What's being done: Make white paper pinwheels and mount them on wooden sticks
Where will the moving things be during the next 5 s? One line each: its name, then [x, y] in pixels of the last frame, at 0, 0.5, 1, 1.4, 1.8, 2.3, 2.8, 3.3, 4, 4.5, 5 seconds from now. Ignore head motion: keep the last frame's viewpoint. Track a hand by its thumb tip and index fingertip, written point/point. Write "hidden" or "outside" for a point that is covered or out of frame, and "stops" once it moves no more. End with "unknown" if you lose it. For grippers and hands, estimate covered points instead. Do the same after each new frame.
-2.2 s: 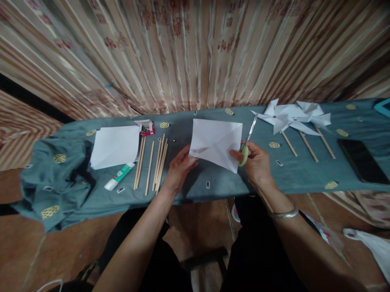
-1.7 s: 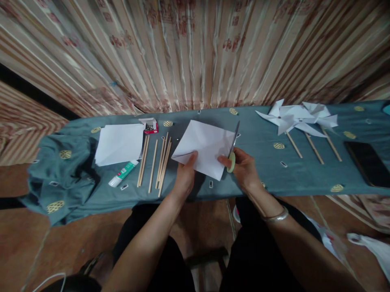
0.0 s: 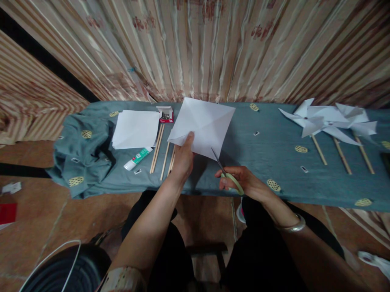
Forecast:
creased white paper square: [201, 127] [199, 126] [200, 127] [197, 127] [197, 127] [200, 129] [202, 131] [205, 132] [207, 133] stops
left hand: [191, 132]/[185, 123] [190, 132]/[184, 123] [190, 132]/[185, 124] [188, 132]/[183, 122] [189, 132]/[183, 124] [191, 133]/[186, 124] [194, 135]/[188, 126] [196, 136]/[190, 128] [199, 137]/[192, 129] [201, 138]/[195, 130] [201, 139]/[195, 132]

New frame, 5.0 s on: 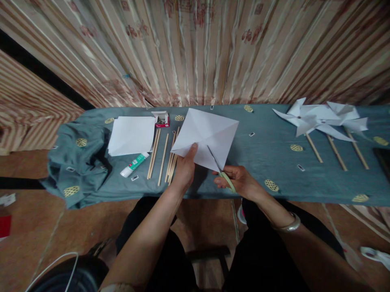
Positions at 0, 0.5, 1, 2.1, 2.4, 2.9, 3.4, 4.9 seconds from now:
creased white paper square: [205, 138] [204, 138] [204, 137] [205, 138] [199, 136] [217, 161] [224, 140] [191, 132]
green-handled scissors: [221, 170] [220, 170] [220, 170] [220, 170] [220, 173] [265, 147] [259, 141] [217, 173]
left hand: [197, 143]/[191, 136] [198, 142]/[190, 134] [198, 142]/[190, 135] [199, 144]/[190, 134] [191, 139]/[185, 131] [207, 159]/[202, 153] [198, 147]/[207, 150] [179, 138]/[180, 132]
right hand: [212, 184]/[212, 178] [211, 182]/[210, 178] [211, 183]/[212, 179] [211, 182]/[212, 180] [214, 191]/[213, 185] [252, 156]/[249, 150] [240, 146]/[242, 146] [209, 184]/[212, 183]

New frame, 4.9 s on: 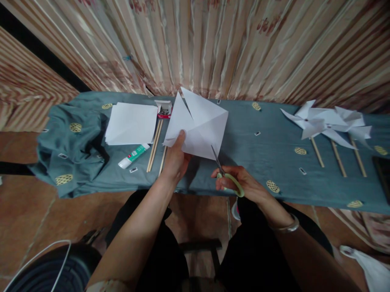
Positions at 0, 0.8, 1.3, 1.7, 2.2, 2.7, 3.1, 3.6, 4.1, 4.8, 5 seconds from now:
creased white paper square: [196, 126] [196, 126] [195, 126] [200, 128] [199, 128] [198, 128] [201, 130] [203, 132] stops
left hand: [183, 131]/[184, 125] [182, 131]/[185, 124] [182, 131]/[183, 123] [186, 134]/[190, 129] [186, 132]/[186, 127] [185, 133]/[186, 127] [186, 134]/[188, 128] [189, 136]/[190, 131] stops
right hand: [214, 182]/[215, 180] [211, 187]/[213, 182] [211, 189]/[213, 181] [211, 186]/[213, 181] [209, 186]/[212, 181] [208, 185]/[211, 179] [207, 183]/[210, 179] stops

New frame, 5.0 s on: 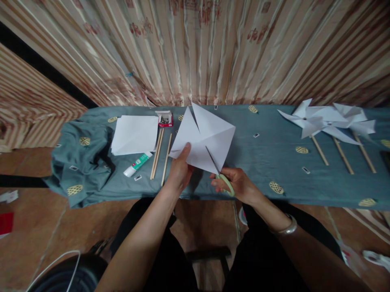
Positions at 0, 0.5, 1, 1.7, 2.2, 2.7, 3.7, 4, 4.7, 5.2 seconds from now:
creased white paper square: [202, 139] [203, 140] [203, 141] [208, 151] [215, 148] [209, 146] [194, 134] stops
green-handled scissors: [219, 172] [219, 173] [219, 173] [264, 149] [255, 148] [243, 150] [224, 175] stops
left hand: [191, 143]/[189, 136] [192, 144]/[189, 136] [192, 144]/[190, 137] [196, 149]/[194, 145] [194, 141]/[202, 142] [210, 150]/[203, 140] [184, 137]/[183, 127] [186, 139]/[186, 130] stops
right hand: [208, 184]/[210, 183] [208, 185]/[210, 182] [207, 184]/[209, 183] [246, 157]/[248, 150] [237, 154]/[241, 149] [224, 155]/[228, 152] [216, 184]/[217, 187] stops

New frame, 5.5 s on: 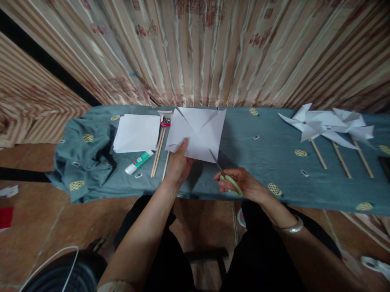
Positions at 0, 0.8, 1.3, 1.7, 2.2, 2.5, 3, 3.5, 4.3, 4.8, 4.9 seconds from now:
creased white paper square: [196, 133] [199, 135] [200, 135] [199, 135] [202, 135] [205, 137] [206, 138] [208, 139] stops
left hand: [187, 138]/[188, 131] [191, 140]/[193, 134] [191, 141]/[192, 133] [190, 140]/[191, 134] [191, 141]/[193, 136] [196, 142]/[195, 135] [196, 142]/[196, 137] [200, 143]/[199, 140] stops

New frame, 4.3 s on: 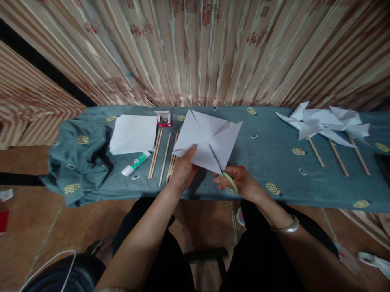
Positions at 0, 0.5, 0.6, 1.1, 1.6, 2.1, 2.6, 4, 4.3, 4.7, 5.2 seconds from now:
creased white paper square: [207, 140] [206, 140] [206, 140] [205, 141] [204, 144] [215, 155] [217, 164] [216, 166] stops
green-handled scissors: [222, 171] [223, 171] [223, 171] [222, 173] [258, 162] [260, 150] [263, 145] [255, 149] stops
left hand: [199, 144]/[197, 140] [199, 145]/[196, 139] [199, 144]/[197, 140] [197, 144]/[196, 140] [195, 146]/[195, 139] [212, 157]/[213, 152] [219, 173]/[218, 177] [195, 180]/[201, 176] [208, 185]/[217, 179] [210, 179]/[216, 181] unknown
right hand: [211, 182]/[214, 181] [211, 182]/[214, 183] [211, 182]/[214, 183] [210, 183]/[213, 183] [248, 170]/[251, 160] [263, 158]/[268, 148] [265, 153]/[271, 143] [232, 146]/[228, 141] [206, 148]/[209, 135] [203, 152]/[206, 138] [205, 150]/[205, 139]

